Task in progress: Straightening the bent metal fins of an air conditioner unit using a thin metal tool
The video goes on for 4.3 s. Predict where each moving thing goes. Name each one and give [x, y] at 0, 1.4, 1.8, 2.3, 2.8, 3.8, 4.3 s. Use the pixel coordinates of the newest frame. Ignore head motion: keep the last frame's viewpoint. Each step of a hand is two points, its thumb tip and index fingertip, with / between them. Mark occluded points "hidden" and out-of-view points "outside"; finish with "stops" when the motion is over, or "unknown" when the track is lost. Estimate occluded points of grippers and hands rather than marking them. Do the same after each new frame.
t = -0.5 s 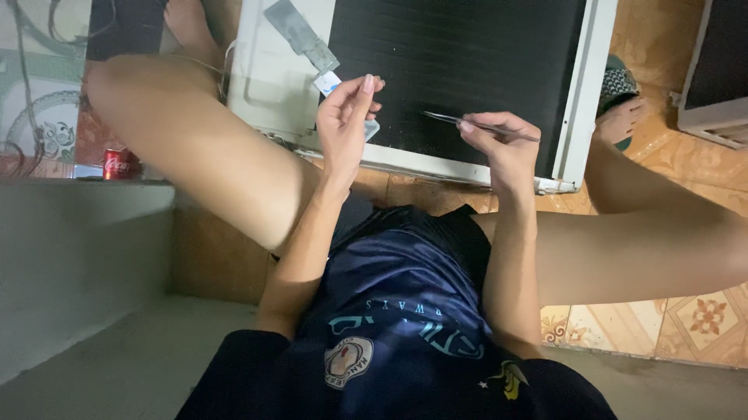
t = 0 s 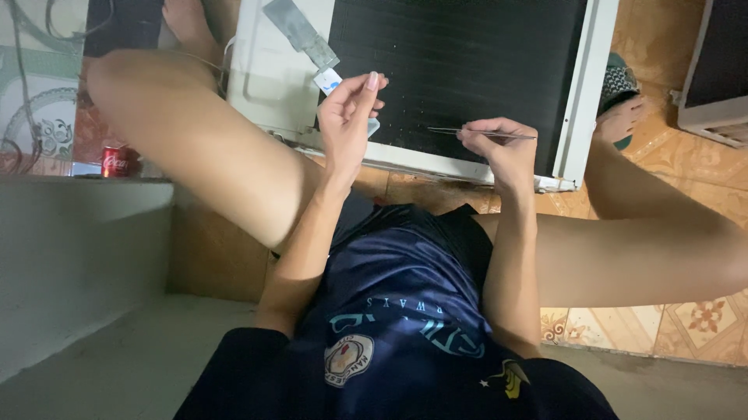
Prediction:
left hand: [373, 85]/[380, 78] [374, 87]/[380, 82] [335, 84]/[277, 56] [417, 146]/[416, 113] [427, 148]/[420, 111] [427, 149]/[418, 111] [427, 134]/[422, 103]
right hand: [468, 136]/[471, 126] [464, 134]/[470, 129] [479, 124]/[488, 118] [458, 130]/[471, 122] [459, 120]/[467, 116] [460, 114]/[466, 112] [468, 110]/[473, 111]

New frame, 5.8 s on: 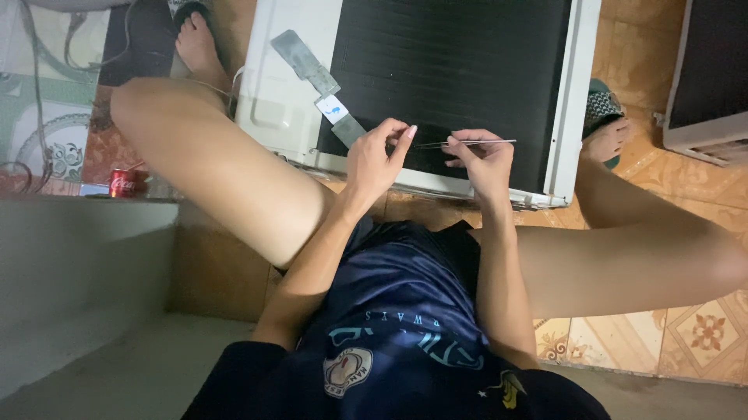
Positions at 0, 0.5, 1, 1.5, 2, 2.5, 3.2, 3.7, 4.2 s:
thin metal tweezers: [466, 142] [465, 141] [464, 143] [467, 142] [469, 140] [476, 135] [480, 126] stops
left hand: [413, 130]/[410, 135] [414, 130]/[409, 132] [414, 131]/[408, 133] [408, 136]/[409, 134] [412, 149]/[415, 144] [408, 125]/[410, 129] [415, 130]/[407, 132] [416, 129]/[410, 135] [372, 87]/[336, 61]
right hand: [450, 138]/[455, 135] [447, 137]/[455, 135] [443, 141]/[454, 137] [453, 133]/[458, 135] [458, 133]/[462, 134] [465, 129]/[472, 127] [469, 121]/[476, 118] stops

